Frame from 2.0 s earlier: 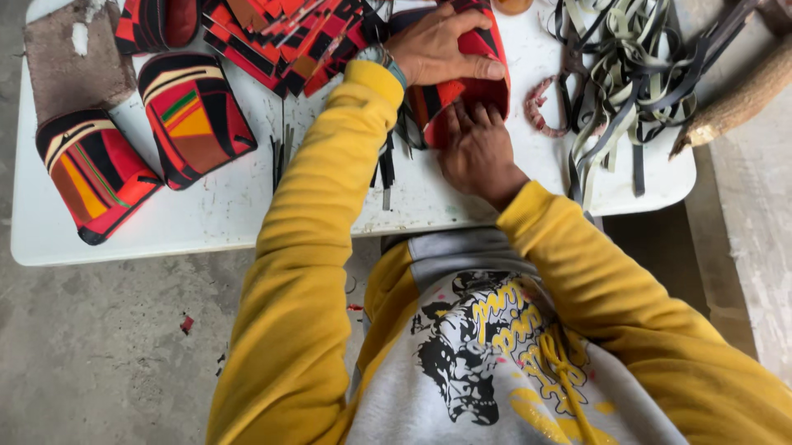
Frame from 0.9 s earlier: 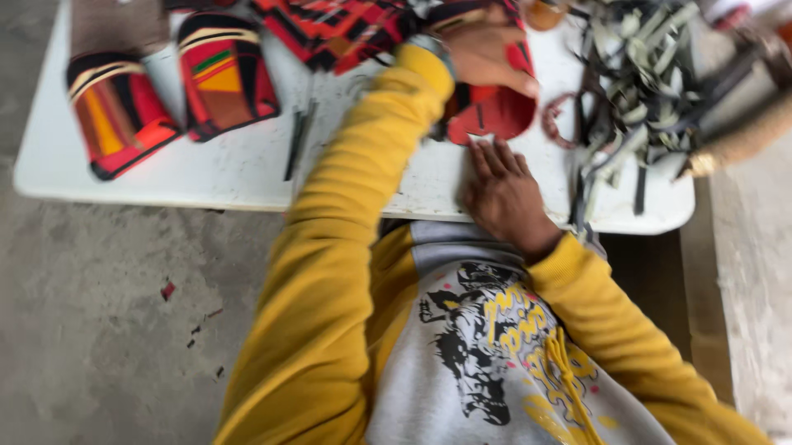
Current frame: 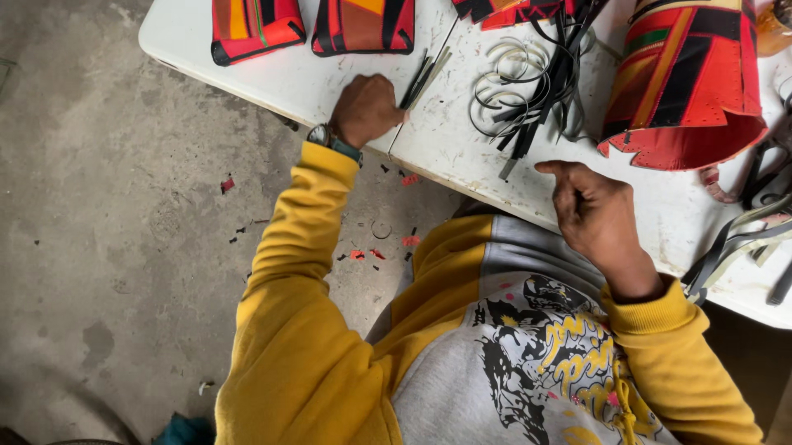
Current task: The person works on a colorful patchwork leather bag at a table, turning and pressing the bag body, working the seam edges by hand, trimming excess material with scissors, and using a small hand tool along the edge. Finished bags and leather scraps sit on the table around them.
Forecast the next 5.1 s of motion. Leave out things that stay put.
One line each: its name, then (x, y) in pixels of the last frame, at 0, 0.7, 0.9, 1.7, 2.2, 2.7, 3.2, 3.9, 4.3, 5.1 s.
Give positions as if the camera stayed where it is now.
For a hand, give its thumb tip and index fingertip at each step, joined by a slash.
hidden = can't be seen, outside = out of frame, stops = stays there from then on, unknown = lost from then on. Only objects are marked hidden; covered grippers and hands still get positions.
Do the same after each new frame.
red and black patchwork leather bag body: (684, 77) (684, 77) (684, 77) (684, 77) (684, 77) (684, 77) (650, 73) (669, 5) outside outside
thin grey leather strip: hidden (452, 65) (448, 81) (517, 91) (686, 216) (728, 241) (703, 245) (667, 222) (643, 69) (678, 164)
short black leather strip: (415, 84) (406, 72) (404, 83) hidden hidden (429, 75) stops
thin grey leather strip: hidden hidden (423, 76) (467, 109) (426, 95) (456, 77) hidden hidden hidden hidden
bundle of black and pale leather laces: (538, 87) (538, 87) (538, 87) (538, 87) (538, 87) (538, 87) (538, 87) (538, 87) (593, 62) (582, 54)
left hand: (410, 109)/(394, 107) (423, 112)/(419, 110) (418, 78)/(408, 83) (478, 58)/(483, 62) (448, 55)/(429, 60) (589, 112)/(603, 57) (604, 76)/(675, 16) outside outside outside
right hand: (562, 184)/(552, 177) (417, 94)/(424, 72) (422, 100)/(424, 73) (499, 63)/(499, 66) (728, 196)/(745, 190) (757, 226)/outside (720, 229)/(746, 205) (690, 167)/(690, 144) (609, 53)/(600, 69) (489, 147)/(511, 102)

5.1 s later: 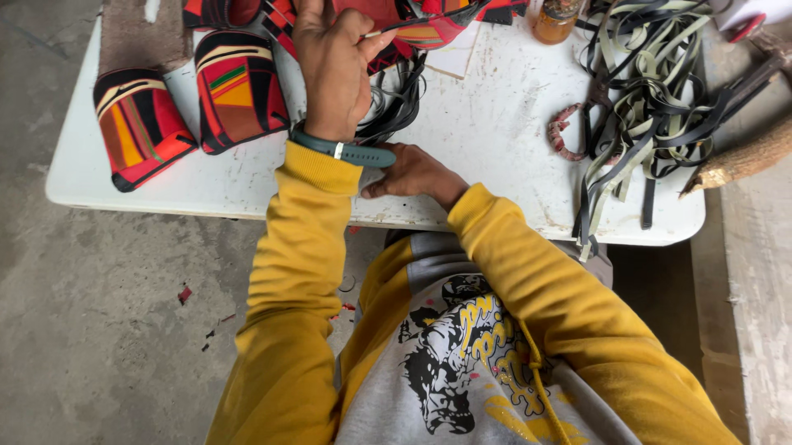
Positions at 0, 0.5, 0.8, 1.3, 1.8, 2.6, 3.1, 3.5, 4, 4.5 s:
red and black patchwork leather bag body: (402, 22) (518, 110) (533, 129) (502, 156) (475, 153) (465, 160) (463, 162) (457, 157) (453, 141) (453, 141)
thin grey leather strip: (504, 161) (540, 199) (557, 191) (586, 179) (615, 167) (589, 189) (573, 201) (564, 182) (558, 168) (557, 173)
bundle of black and pale leather laces: (394, 105) (366, 113) stops
left hand: (363, 18)/outside (477, 158)/(448, 114) (457, 156)/(454, 127) (525, 186)/(521, 94) (525, 186)/(511, 97) (503, 192)/(474, 111) (501, 202)/(478, 115) (495, 198)/(473, 107) (539, 151)/(518, 106) (559, 143)/(557, 118)
right hand: (356, 197)/(366, 154) (546, 130)/(552, 105) (593, 135)/(577, 104) (572, 99)/(548, 95) (603, 167)/(602, 131) (583, 174)/(575, 144) (585, 185)/(566, 146) (569, 159)/(572, 132) (561, 172)/(568, 125) (553, 170)/(556, 150)

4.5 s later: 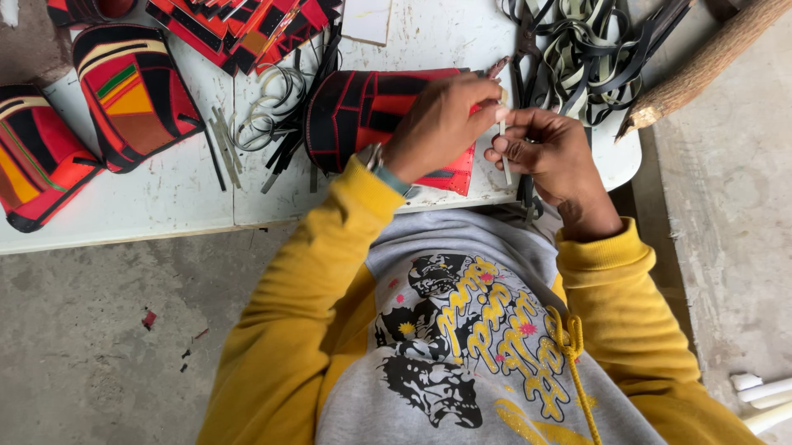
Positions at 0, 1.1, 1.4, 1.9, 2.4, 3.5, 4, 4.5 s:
thin grey leather strip: (505, 142) (470, 153) (468, 151) (468, 148) (468, 149) (470, 148) (472, 146) hidden
left hand: (502, 112)/(496, 85) (449, 179)/(447, 118) (448, 177)/(446, 115) (449, 176)/(445, 111) (448, 175)/(443, 112) (451, 175)/(447, 109) stops
right hand: (501, 139)/(501, 117) (478, 138)/(473, 144) (476, 137)/(471, 142) (473, 132)/(468, 138) (475, 130)/(470, 138) (478, 134)/(473, 137) (480, 135)/(475, 137) (485, 114)/(474, 119)

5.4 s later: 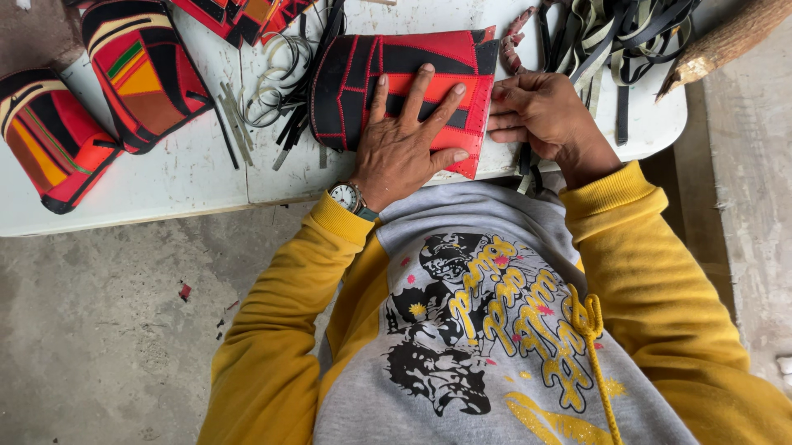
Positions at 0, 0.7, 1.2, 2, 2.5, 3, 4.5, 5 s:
right hand: (500, 93)/(491, 90) (503, 94)/(495, 91) (516, 65)/(490, 72) (500, 51)/(492, 61) (497, 55)/(501, 45) (492, 109)/(497, 80) (485, 150)/(497, 117) (484, 154)/(494, 119)

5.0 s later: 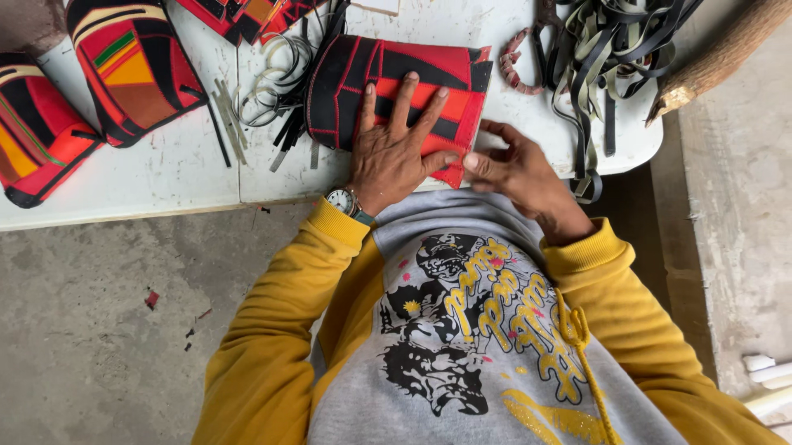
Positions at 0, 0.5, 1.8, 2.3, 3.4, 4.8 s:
red and black patchwork leather bag body: (398, 104) (396, 105) (501, 75) (439, 112) (475, 115) (474, 148)
thin grey leather strip: hidden hidden (587, 105) (466, 137) (482, 149) (479, 182)
left hand: (455, 159)/(444, 91) (452, 164)/(444, 102) (349, 122)/(306, 83) (495, 116)/(489, 15) (488, 94)/(487, 3) (483, 118)/(493, 26)
right hand: (468, 155)/(478, 124) (479, 65)/(489, 46) (566, 38)/outside (613, 73)/(615, 2) (536, 122)/(506, 23) (520, 66)/(498, 50)

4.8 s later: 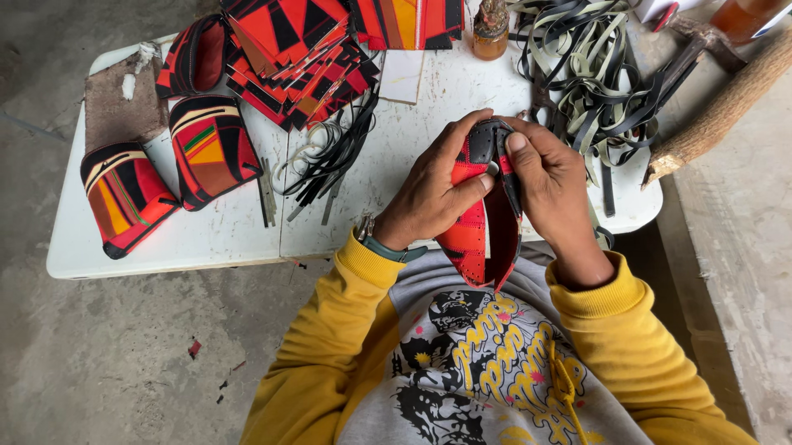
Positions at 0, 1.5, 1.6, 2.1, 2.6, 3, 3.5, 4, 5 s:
red and black patchwork leather bag body: (480, 204) (449, 210) (455, 212) (477, 213) (487, 222) (488, 225) (493, 234) (492, 236) (498, 232)
thin grey leather strip: (486, 232) (453, 237) (457, 233) (474, 241) (452, 239) (469, 252) (484, 263) (486, 265) (497, 248)
left hand: (486, 179)/(488, 109) (466, 173)/(461, 118) (467, 170)/(463, 113) (483, 162)/(488, 128) (479, 175)/(494, 150) (491, 190)/(494, 130) (497, 193)/(498, 137) (497, 194)/(498, 139) (503, 169)/(506, 124)
right hand: (514, 138)/(497, 126) (474, 156)/(471, 133) (476, 151)/(474, 131) (512, 148)/(504, 130) (520, 163)/(520, 147) (519, 182)/(527, 139) (516, 192)/(526, 155) (517, 188)/(524, 155) (531, 162)/(543, 140)

